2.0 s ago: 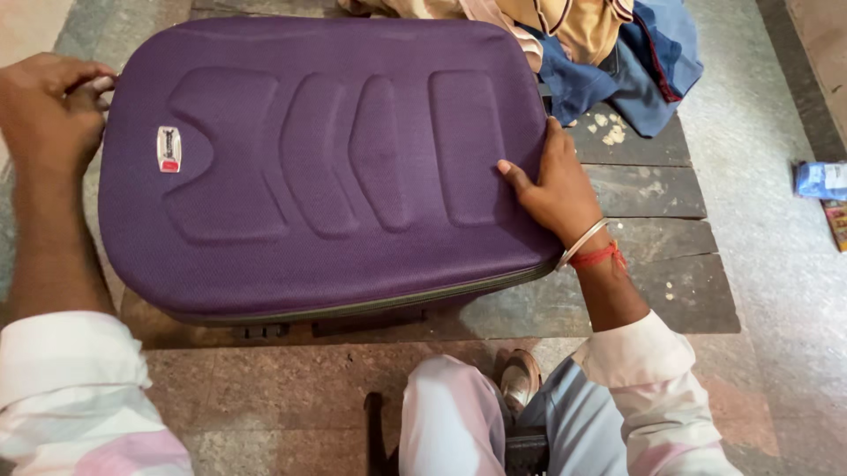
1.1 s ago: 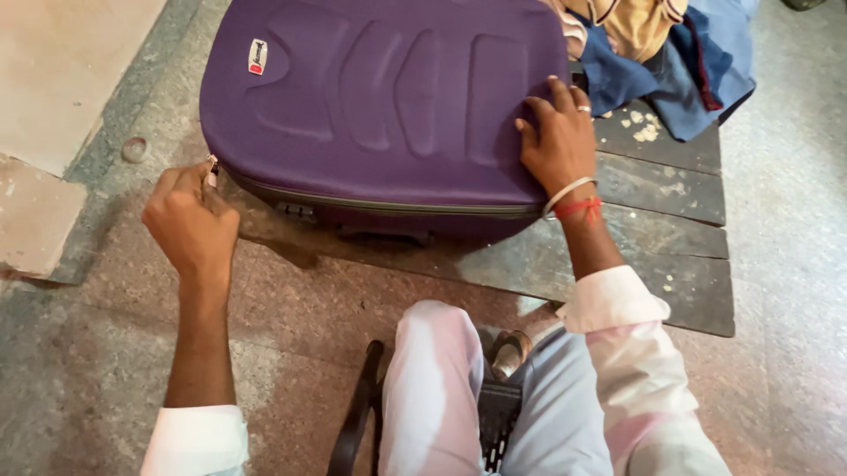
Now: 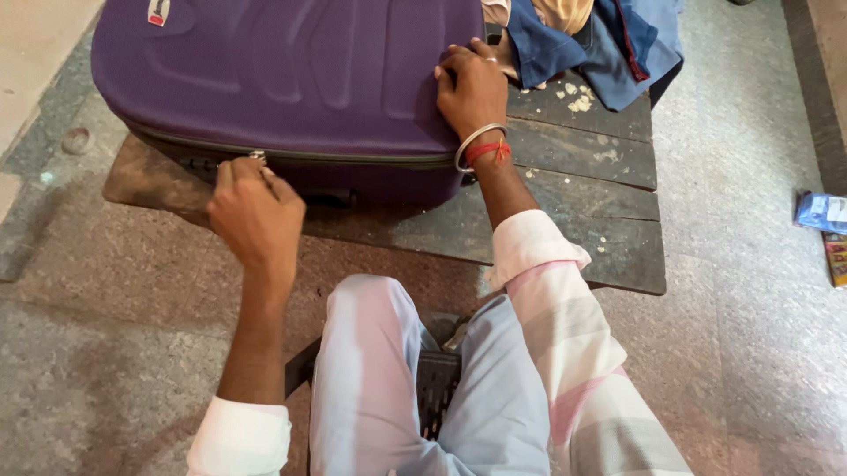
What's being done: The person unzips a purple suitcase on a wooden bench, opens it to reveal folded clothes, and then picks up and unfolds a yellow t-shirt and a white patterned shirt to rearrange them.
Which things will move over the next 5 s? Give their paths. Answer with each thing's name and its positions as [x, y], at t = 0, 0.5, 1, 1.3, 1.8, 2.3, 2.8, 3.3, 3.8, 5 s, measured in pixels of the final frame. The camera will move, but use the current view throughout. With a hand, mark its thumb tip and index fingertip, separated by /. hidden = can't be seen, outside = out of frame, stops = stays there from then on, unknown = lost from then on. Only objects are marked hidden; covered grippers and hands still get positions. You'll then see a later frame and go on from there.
purple suitcase: [291, 73] [304, 82] [298, 83] [311, 79] [298, 76] [306, 85] [308, 78] [309, 72] [304, 59] [301, 54]
left hand: [264, 172]/[256, 167] [402, 174]/[396, 168] [429, 183]/[428, 164] [403, 175]/[410, 153] [387, 149]/[387, 122] [386, 145]/[386, 123] [385, 138]/[385, 121] [384, 136]/[384, 122] [380, 134]/[381, 118] [381, 124]/[382, 118]
right hand: [442, 71]/[443, 68] [449, 85]/[451, 71] [430, 161]/[431, 172] [430, 155]/[425, 179] [440, 154]/[445, 169] [422, 162]/[443, 165] [428, 154]/[434, 167] [480, 141]/[497, 151] [508, 79]/[514, 84] outside

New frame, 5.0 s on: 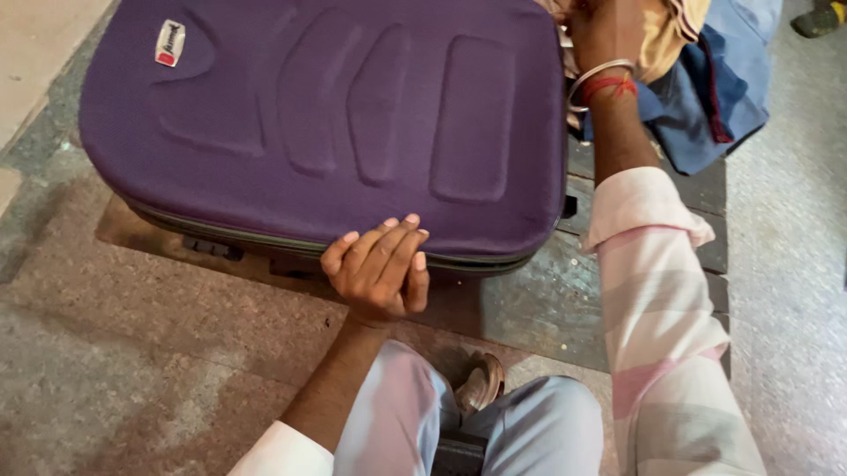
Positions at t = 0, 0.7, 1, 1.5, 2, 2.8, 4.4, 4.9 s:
purple suitcase: [331, 126] [340, 125] [343, 123] [341, 132] [327, 153] [295, 171] [322, 167] [326, 161]
left hand: [421, 249]/[421, 228] [426, 245]/[427, 220] [430, 244]/[430, 221] [429, 253]/[428, 229] [411, 278]/[416, 245] [258, 224]/[264, 225] [321, 217]/[329, 198] [345, 235]/[347, 210]
right hand: [576, 4]/[576, 4] outside outside [481, 69]/[527, 6] [492, 183]/[504, 145] [456, 280]/[470, 224] unknown

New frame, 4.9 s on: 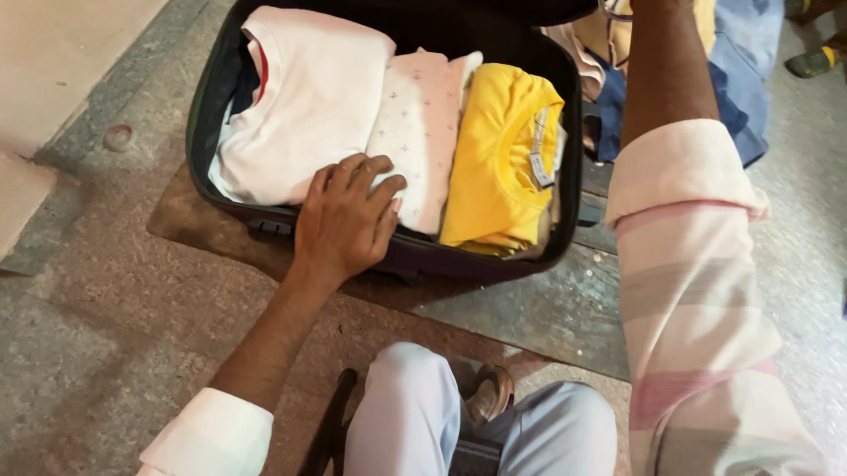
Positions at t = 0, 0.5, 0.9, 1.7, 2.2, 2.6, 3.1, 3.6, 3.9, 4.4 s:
purple suitcase: [384, 135] [376, 101] [384, 121] [363, 140] [356, 151] [368, 151] [367, 148] [356, 148] [348, 141] [345, 143]
left hand: [395, 203]/[397, 182] [395, 197]/[398, 174] [394, 196]/[397, 174] [373, 203]/[378, 183] [362, 204]/[366, 182] [363, 225]/[367, 204] [370, 249]/[343, 235] [355, 236]/[333, 224] [339, 218]/[321, 205] [336, 217]/[317, 209]

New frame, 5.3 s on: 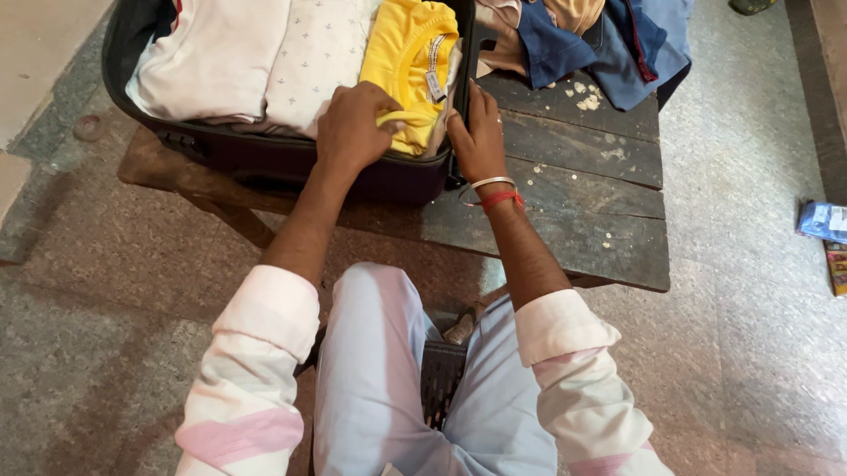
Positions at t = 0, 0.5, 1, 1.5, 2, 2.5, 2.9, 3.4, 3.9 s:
yellow t-shirt: [410, 73] [404, 74] [405, 70] [406, 73] [404, 87] [404, 114] [403, 105] [431, 127] [475, 106]
left hand: [403, 131]/[392, 111] [379, 97]/[375, 102] [384, 116]/[354, 99] [378, 95]/[363, 91] [365, 68]/[365, 89] [368, 67]/[348, 55] [361, 107]/[330, 42] [384, 123]/[365, 90] [413, 44]/[400, 46]
right hand: [454, 114]/[473, 81] [407, 141]/[424, 81] [409, 159]/[393, 108] [414, 140]/[397, 95] [419, 117]/[415, 83] [435, 142]/[419, 123] [472, 135]/[449, 121] [493, 139]/[479, 124] [569, 100]/[541, 84]

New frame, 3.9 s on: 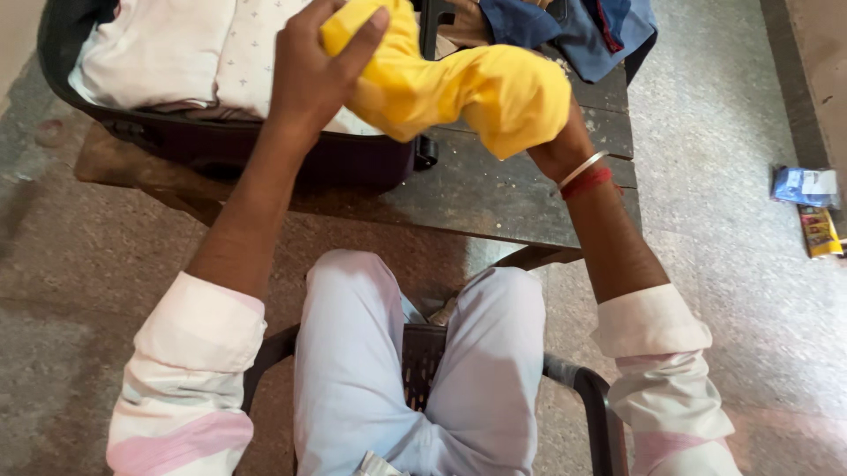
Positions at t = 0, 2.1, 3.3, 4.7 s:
yellow t-shirt: [443, 82] [520, 114] [479, 198] [525, 177]
right hand: [543, 75]/[515, 60] [622, 76]/[639, 70] [541, 150]/[525, 167] [592, 167]/[595, 152]

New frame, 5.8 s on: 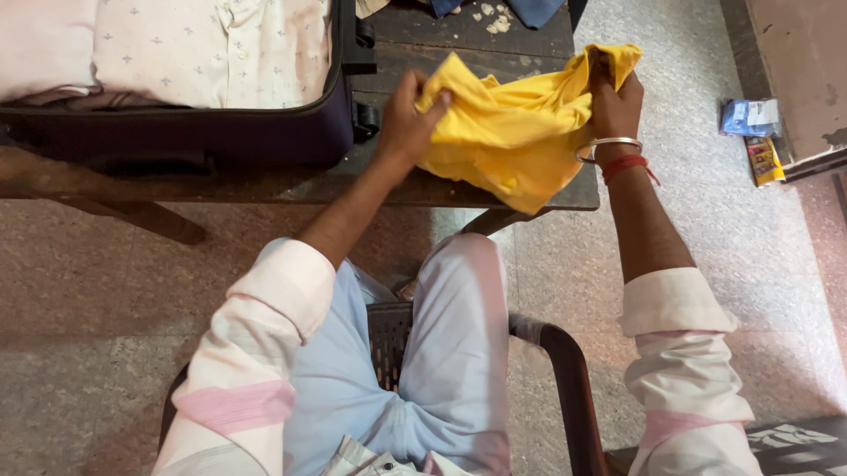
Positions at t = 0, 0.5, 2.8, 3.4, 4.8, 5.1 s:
yellow t-shirt: [516, 130] [508, 91] [471, 176] [418, 149] [469, 131] [455, 134]
left hand: [448, 97]/[435, 97] outside [384, 60]/[384, 63] [334, 25]/[341, 31] [415, 178]/[407, 123] [403, 176]/[397, 123]
right hand: [600, 64]/[595, 64] [646, 46]/[633, 46] [504, 53]/[501, 33] [505, 179]/[507, 142] unknown

